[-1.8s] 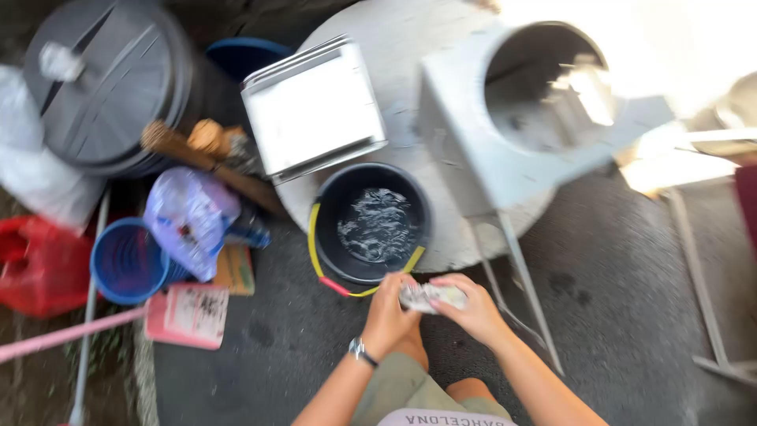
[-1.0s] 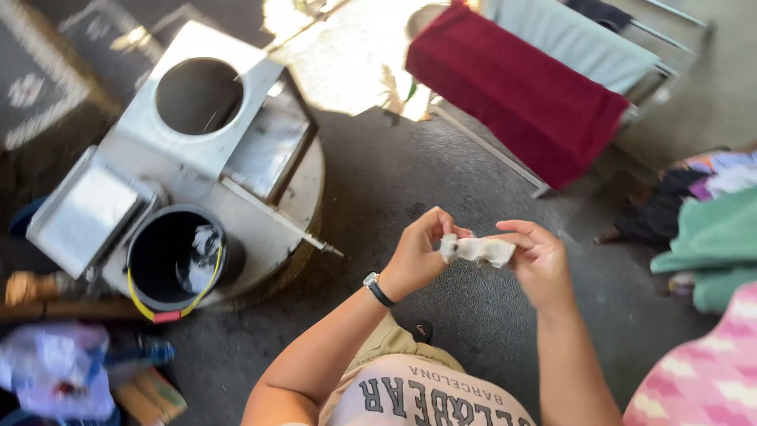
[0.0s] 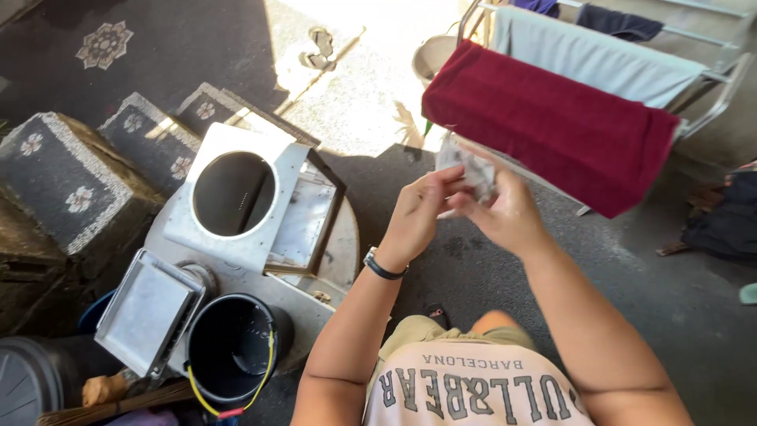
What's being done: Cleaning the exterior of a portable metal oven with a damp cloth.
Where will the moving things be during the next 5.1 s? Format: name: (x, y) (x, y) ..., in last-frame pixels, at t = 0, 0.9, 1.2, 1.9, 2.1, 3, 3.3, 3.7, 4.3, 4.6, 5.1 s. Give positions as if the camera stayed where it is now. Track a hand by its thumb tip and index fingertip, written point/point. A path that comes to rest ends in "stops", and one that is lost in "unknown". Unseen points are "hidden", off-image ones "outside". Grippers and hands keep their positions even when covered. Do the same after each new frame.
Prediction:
grey-white cleaning cloth: (468, 173) (454, 91) (438, 78) (286, 109) (293, 127) (371, 168) (365, 144) (340, 153) (289, 131) (372, 145) (289, 129)
portable metal oven with round opening: (252, 207) (252, 207) (252, 207) (304, 195) (302, 201) (307, 207) stops
left hand: (445, 174)/(463, 173) (444, 76)/(457, 70) (416, 70)/(426, 68) (269, 104)/(257, 100) (266, 107)/(251, 104) (267, 114)/(256, 114) stops
right hand: (462, 177)/(457, 163) (507, 112)/(475, 103) (455, 41)/(421, 71) (298, 114)/(295, 120) (311, 131)/(307, 138) (370, 167)/(371, 177) (369, 145)/(360, 148) (346, 149)/(341, 153) (305, 129)/(298, 132) (376, 144)/(371, 149) (301, 130)/(298, 138)

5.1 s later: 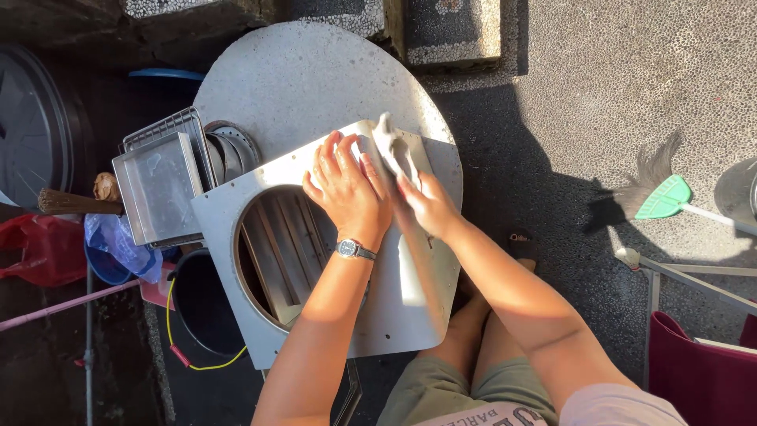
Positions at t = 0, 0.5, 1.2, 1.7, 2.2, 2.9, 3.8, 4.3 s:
grey-white cleaning cloth: (394, 148) (405, 167) (414, 152) (460, 248) (429, 180) (414, 128) (443, 190) (421, 142)
portable metal oven with round opening: (329, 243) (328, 243) (332, 233) (331, 221) (336, 220) (328, 215) (330, 212) (324, 218)
left hand: (367, 159)/(354, 136) (365, 155)/(353, 135) (366, 150)/(356, 131) (368, 146)/(358, 126) (363, 150)/(342, 122) (365, 150)/(343, 125) stops
right hand: (400, 183)/(390, 175) (419, 201)/(411, 187) (423, 154)/(413, 151) (455, 263)/(450, 251) (430, 200)/(430, 179) (414, 139)/(412, 136) (442, 207)/(441, 198) (417, 148)/(416, 155)

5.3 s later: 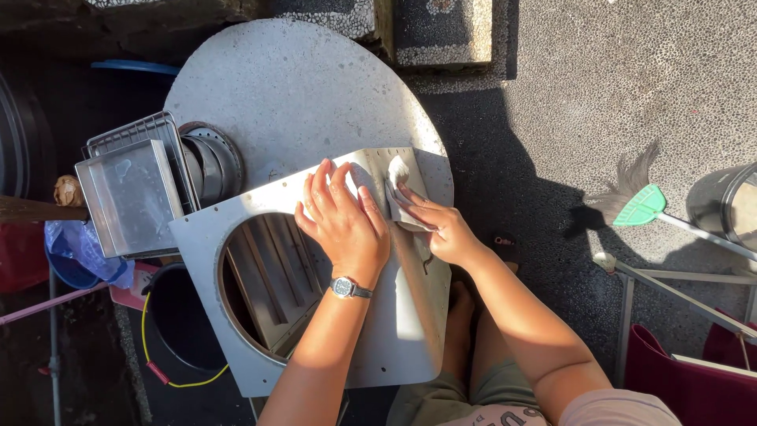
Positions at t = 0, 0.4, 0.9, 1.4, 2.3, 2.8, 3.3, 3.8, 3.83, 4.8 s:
grey-white cleaning cloth: (402, 195) (428, 186) (435, 211) (452, 269) (452, 245) (455, 278) (464, 347) (491, 305) (491, 300) (402, 182)
portable metal oven with round opening: (315, 272) (323, 270) (321, 276) (324, 283) (332, 280) (334, 274) (327, 271) (325, 311) (325, 311) (353, 254)
left hand: (364, 190)/(345, 165) (362, 189)/(343, 164) (365, 190)/(346, 166) (370, 193)/(353, 170) (368, 194)/(352, 171) (370, 192)/(356, 170) (370, 182)/(353, 159) (511, 308)/(496, 304) (517, 306)/(501, 300) (358, 146)/(335, 114)
right hand: (427, 226)/(396, 199) (442, 206)/(424, 185) (439, 229)/(431, 211) (452, 279)/(447, 269) (453, 258)/(449, 241) (456, 297)/(453, 277) (472, 363)/(460, 343) (500, 309)/(533, 258) (506, 329)/(534, 264) (431, 205)/(401, 176)

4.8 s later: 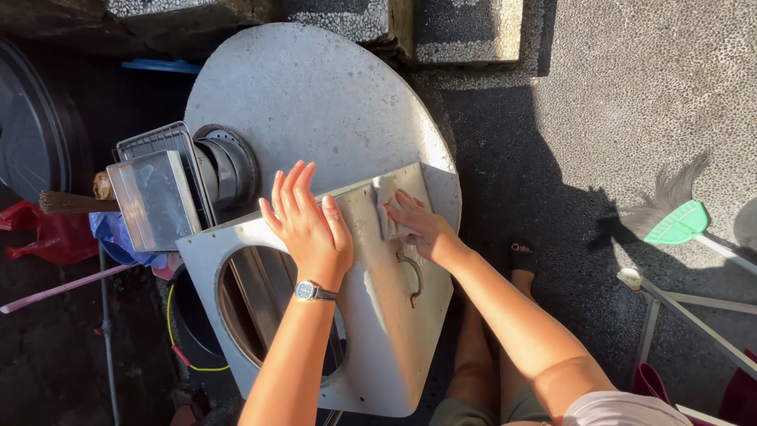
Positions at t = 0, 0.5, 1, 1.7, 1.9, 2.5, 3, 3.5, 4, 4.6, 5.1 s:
grey-white cleaning cloth: (390, 209) (360, 245) (410, 210) (441, 222) (408, 191) (422, 178) (447, 280) (453, 281) (398, 261) (403, 211) (446, 334)
portable metal oven with round opening: (325, 292) (315, 286) (315, 290) (315, 294) (314, 296) (315, 292) (311, 293) (312, 297) stops
right hand: (420, 232)/(388, 206) (384, 278)/(354, 250) (418, 235)/(400, 202) (440, 227)/(435, 231) (417, 221)/(410, 195) (421, 190)/(421, 169) (444, 300)/(439, 287) (458, 294)/(451, 271) (407, 278)/(401, 239) (413, 253)/(407, 219) (455, 358)/(441, 331)

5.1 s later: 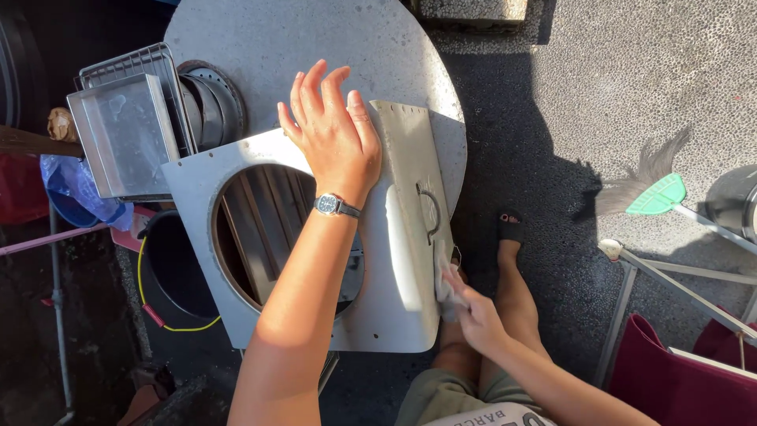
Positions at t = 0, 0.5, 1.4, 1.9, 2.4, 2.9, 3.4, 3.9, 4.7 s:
grey-white cleaning cloth: (446, 282) (441, 255) (467, 281) (456, 398) outside outside outside (377, 348) (379, 284)
portable metal oven with round opening: (313, 232) (312, 231) (289, 243) (254, 317) stops
left hand: (356, 96)/(345, 72) (351, 95)/(342, 75) (371, 121)/(369, 98) outside outside outside outside (336, 381)/(333, 373) (329, 299)/(293, 283)
right hand: (454, 305)/(441, 278) (448, 277)/(436, 259) (498, 277)/(472, 261) (508, 346)/(466, 330) outside outside outside (450, 326)/(446, 312) (426, 256)/(421, 248)

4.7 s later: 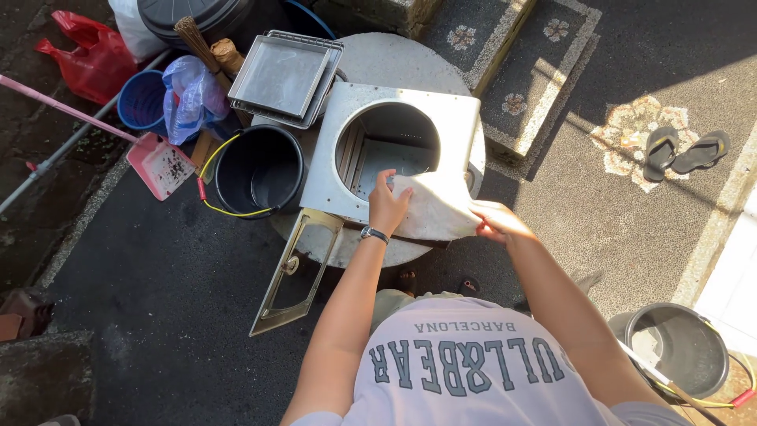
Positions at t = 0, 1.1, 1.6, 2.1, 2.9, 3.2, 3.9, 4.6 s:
grey-white cleaning cloth: (435, 206) (444, 203) (475, 228) (498, 122) (459, 224) (457, 226) (456, 235) (472, 166)
portable metal oven with round opening: (393, 154) (393, 154) (393, 154) (421, 148) (424, 140) (420, 138) (424, 144) (425, 146)
left hand: (411, 190)/(393, 173) (427, 186)/(407, 171) (481, 180)/(486, 174) (490, 88)/(488, 79) (488, 89)/(485, 80) (490, 90)/(486, 84) (491, 94)/(487, 91) (488, 96)/(483, 96)
right hand: (469, 203)/(463, 205) (462, 197)/(467, 193) (487, 201)/(472, 194) (491, 133)/(487, 135) (453, 231)/(451, 224) (457, 245)/(458, 217) (453, 238)/(453, 232) (469, 176)/(470, 167)

